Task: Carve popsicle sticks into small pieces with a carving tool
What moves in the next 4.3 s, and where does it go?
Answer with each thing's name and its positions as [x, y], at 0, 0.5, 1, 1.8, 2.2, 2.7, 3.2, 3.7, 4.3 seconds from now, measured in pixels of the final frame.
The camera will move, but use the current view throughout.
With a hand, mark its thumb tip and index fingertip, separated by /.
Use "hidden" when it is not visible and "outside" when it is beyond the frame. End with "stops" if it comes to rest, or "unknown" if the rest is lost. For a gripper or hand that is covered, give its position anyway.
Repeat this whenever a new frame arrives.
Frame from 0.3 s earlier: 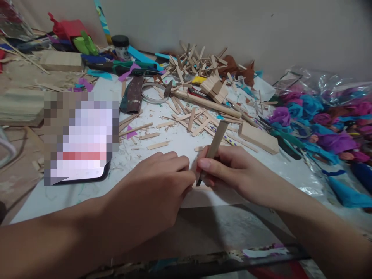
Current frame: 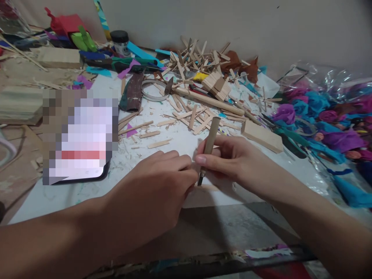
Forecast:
wooden-handled carving tool: [208, 150] [216, 151] [202, 152] [212, 148] [231, 154] [216, 151] [203, 152] [203, 152] [274, 183]
left hand: [181, 183]/[186, 200] [180, 183]/[185, 196] [189, 180]/[188, 196] [181, 184]/[186, 197] [181, 186]/[187, 198] [179, 185]/[187, 196] [183, 183]/[187, 197] [186, 183]/[185, 200] [187, 183]/[182, 199]
right hand: [186, 162]/[198, 164] [191, 145]/[209, 160] [179, 138]/[197, 153] [189, 145]/[206, 156] [206, 155]/[217, 170] [196, 154]/[208, 169] [185, 142]/[205, 159] [185, 136]/[198, 154] [243, 177]/[240, 181]

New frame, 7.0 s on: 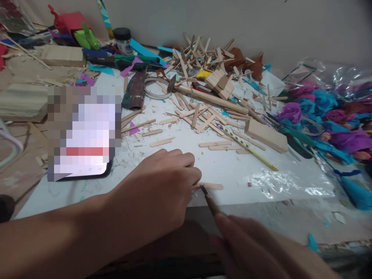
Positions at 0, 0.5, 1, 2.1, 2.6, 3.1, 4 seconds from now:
wooden-handled carving tool: hidden [265, 201] [274, 202] [240, 220] [274, 203] [288, 214] [258, 225]

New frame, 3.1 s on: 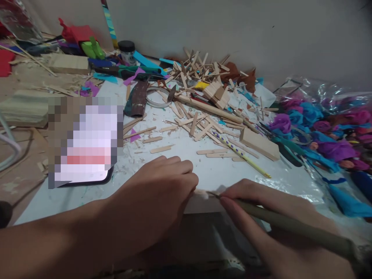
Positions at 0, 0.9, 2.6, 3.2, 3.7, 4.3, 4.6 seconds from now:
wooden-handled carving tool: [279, 222] [252, 232] [257, 175] [261, 178] [253, 180] [255, 184] [252, 178]
left hand: [184, 190]/[184, 203] [190, 186]/[185, 204] [185, 191]/[191, 203] [187, 187]/[191, 202] stops
right hand: [225, 196]/[220, 208] [225, 217]/[218, 215] [216, 188]/[214, 186] [219, 190]/[210, 194] [214, 189]/[206, 193] [212, 190]/[204, 194] [216, 188]/[210, 191]

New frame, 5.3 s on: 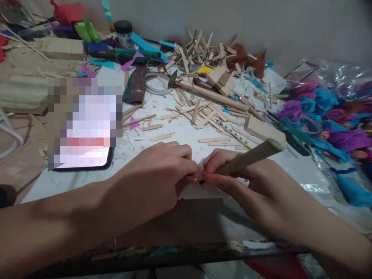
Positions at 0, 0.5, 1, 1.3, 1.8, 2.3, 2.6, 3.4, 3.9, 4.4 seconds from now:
wooden-handled carving tool: [243, 160] [239, 147] [245, 143] [242, 144] [232, 150] [238, 143] [239, 145] [288, 151] [278, 161] [268, 173]
wooden popsicle stick: [198, 181] [220, 185] [246, 185] [245, 188] [237, 182] [234, 179] [236, 184] [201, 192] [199, 199] [197, 191]
left hand: [181, 176]/[191, 190] [203, 168]/[199, 182] [220, 174]/[209, 196] [223, 176]/[212, 196] [218, 177]/[208, 200] [219, 173]/[198, 197] [219, 178]/[210, 198] [184, 195]/[199, 203] [194, 207]/[189, 196] [182, 184]/[185, 198]
right hand: [206, 172]/[203, 184] [228, 142]/[218, 161] [244, 142]/[230, 156] [241, 144]/[228, 156] [229, 135]/[223, 159] [238, 131]/[226, 153] [239, 134]/[228, 154] [248, 161]/[237, 171] [233, 173]/[231, 177] [222, 180]/[219, 184]

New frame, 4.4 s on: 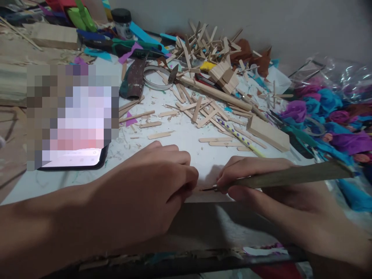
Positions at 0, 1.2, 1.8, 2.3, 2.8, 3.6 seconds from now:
wooden-handled carving tool: [276, 178] [259, 175] [200, 150] [212, 138] [270, 234] [272, 223]
right hand: [224, 184]/[221, 189] [212, 188]/[202, 196] [187, 175]/[205, 181] [195, 162]/[219, 172] [227, 210]/[215, 208] [224, 201]/[210, 200]

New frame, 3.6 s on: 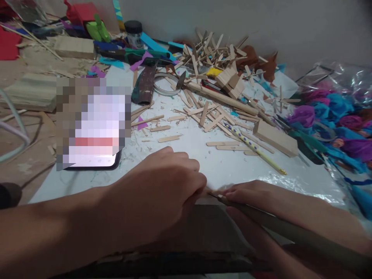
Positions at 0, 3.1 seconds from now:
wooden-handled carving tool: [282, 227] [221, 228]
left hand: [196, 192]/[188, 208] [193, 195]/[185, 215]
right hand: [233, 204]/[219, 203] [219, 238]/[210, 221]

